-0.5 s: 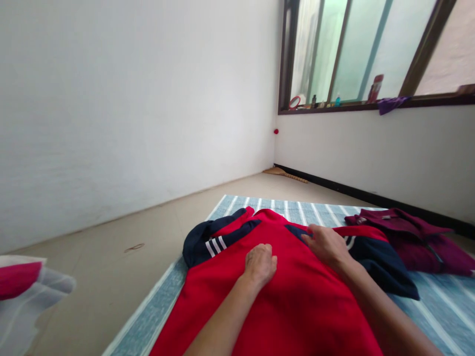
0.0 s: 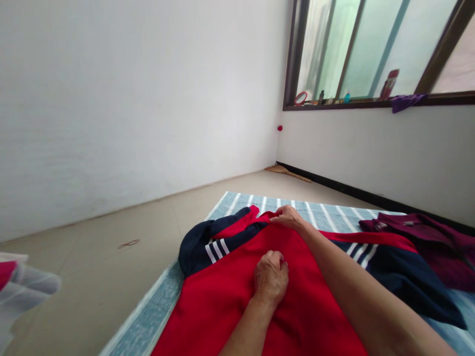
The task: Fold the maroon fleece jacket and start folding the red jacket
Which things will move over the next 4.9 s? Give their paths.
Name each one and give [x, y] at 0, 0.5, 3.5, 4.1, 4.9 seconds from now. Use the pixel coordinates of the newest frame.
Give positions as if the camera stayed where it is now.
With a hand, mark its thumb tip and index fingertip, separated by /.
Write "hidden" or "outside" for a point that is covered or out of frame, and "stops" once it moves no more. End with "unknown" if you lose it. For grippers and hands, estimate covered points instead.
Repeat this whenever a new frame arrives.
red jacket with navy striped sleeves: [278, 302] [272, 310] [282, 354] outside [281, 352]
left hand: [283, 264]/[284, 264] [276, 237]/[268, 232] [305, 331]/[313, 346] [285, 252]/[275, 230] [288, 248]/[278, 249]
right hand: [271, 217]/[276, 217] [279, 268]/[283, 280] outside outside [297, 284]/[294, 280]

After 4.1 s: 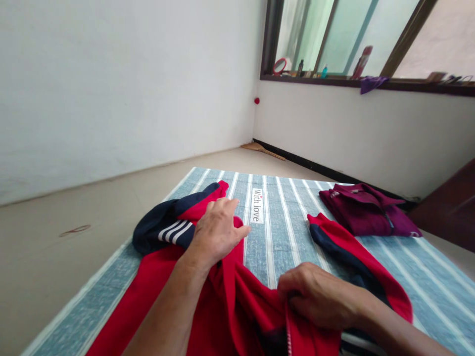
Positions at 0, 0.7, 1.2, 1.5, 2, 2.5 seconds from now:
red jacket with navy striped sleeves: [237, 311] [235, 309] [235, 315] [237, 317] outside outside
left hand: [246, 225]/[237, 205] [246, 221]/[237, 223] [251, 224]/[239, 227] [249, 221]/[242, 225] outside unknown
right hand: [300, 303]/[285, 315] [255, 251]/[253, 249] [249, 251]/[245, 249] [245, 260]/[242, 262] [254, 259]/[248, 258] [250, 246]/[251, 249]

